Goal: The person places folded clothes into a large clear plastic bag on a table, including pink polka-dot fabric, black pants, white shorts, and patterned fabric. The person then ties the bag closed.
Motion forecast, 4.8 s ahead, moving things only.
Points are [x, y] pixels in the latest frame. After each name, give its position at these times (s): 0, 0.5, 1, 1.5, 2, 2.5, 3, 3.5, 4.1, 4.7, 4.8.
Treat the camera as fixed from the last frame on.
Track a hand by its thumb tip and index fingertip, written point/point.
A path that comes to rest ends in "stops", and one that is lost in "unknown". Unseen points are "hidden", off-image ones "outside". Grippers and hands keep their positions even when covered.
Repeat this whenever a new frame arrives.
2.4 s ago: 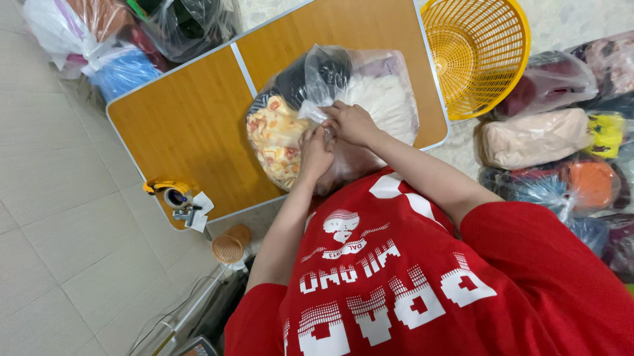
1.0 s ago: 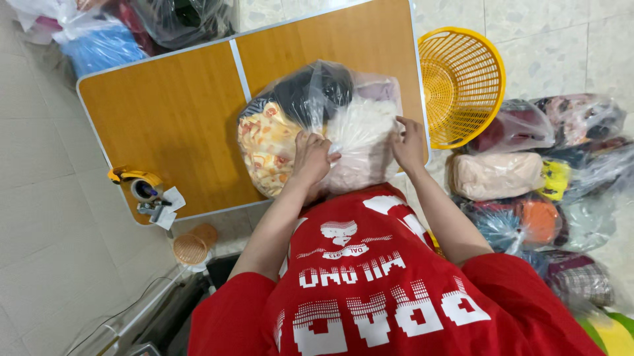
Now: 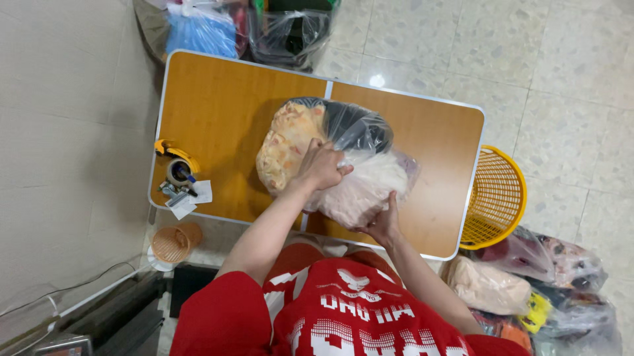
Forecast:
large clear plastic bag of folded clothes: [335, 160] [274, 123] [267, 121] [258, 121] [288, 115] stops
white handwritten paper slip: [202, 192] [202, 192] [202, 192] [202, 192] [202, 192] [202, 192] [202, 192] [237, 189] [237, 178] [233, 119] [230, 120]
left hand: [352, 169]/[340, 163] [269, 121]/[261, 111] [273, 126]/[267, 105] [282, 166]/[271, 145] [303, 233]/[290, 220] [272, 226]/[267, 224] [252, 216]/[249, 220] [255, 207]/[255, 212] [256, 200]/[255, 201] [243, 146]/[243, 148] [241, 146]/[240, 148]
right hand: [397, 190]/[364, 196] [333, 153]/[322, 161] [321, 164]/[321, 171] [338, 188]/[347, 181] [321, 216]/[325, 200] [323, 218]/[321, 211] [319, 210]/[317, 205] [321, 210]/[320, 206] [319, 205]/[318, 200] [313, 138]/[309, 127] [302, 140]/[297, 124]

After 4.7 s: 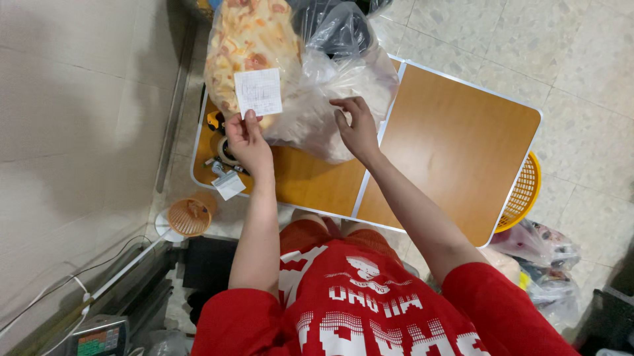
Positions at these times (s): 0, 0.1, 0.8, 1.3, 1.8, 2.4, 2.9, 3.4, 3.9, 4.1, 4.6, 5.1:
white handwritten paper slip: [259, 92] [254, 93] [291, 91] [288, 102] [286, 95] hidden hidden hidden [303, 113] stops
left hand: [249, 114]/[248, 116] [247, 114]/[244, 116] [288, 106]/[283, 98] [285, 117]/[280, 107] [291, 110]/[286, 100] [296, 103]/[292, 100] [292, 111]/[296, 103] [293, 106]/[296, 111] [299, 101]/[305, 97] [304, 104]/[308, 95] [296, 131]/[302, 106] [296, 120]/[297, 106]
right hand: [335, 113]/[332, 100] [322, 115]/[318, 94] [314, 124]/[311, 120] [314, 122]/[310, 121] [314, 121]/[310, 119] [312, 114]/[303, 107] [318, 107]/[313, 95] [343, 143]/[337, 135] [344, 156]/[339, 149] [342, 160]/[337, 154] [342, 168]/[337, 161] [340, 173]/[335, 166]

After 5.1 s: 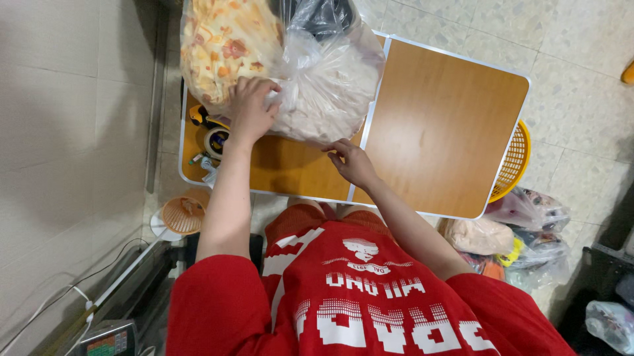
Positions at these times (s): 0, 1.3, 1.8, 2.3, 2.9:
white handwritten paper slip: [285, 96] [292, 111] [277, 106] stops
left hand: [278, 105]/[277, 90] [284, 104]/[288, 90] [277, 101]/[268, 87] [302, 169]/[302, 155] [305, 186]/[305, 179]
right hand: [330, 155]/[324, 149] [322, 170]/[318, 166] [319, 173]/[315, 170] [318, 181]/[314, 175] [331, 193]/[329, 185]

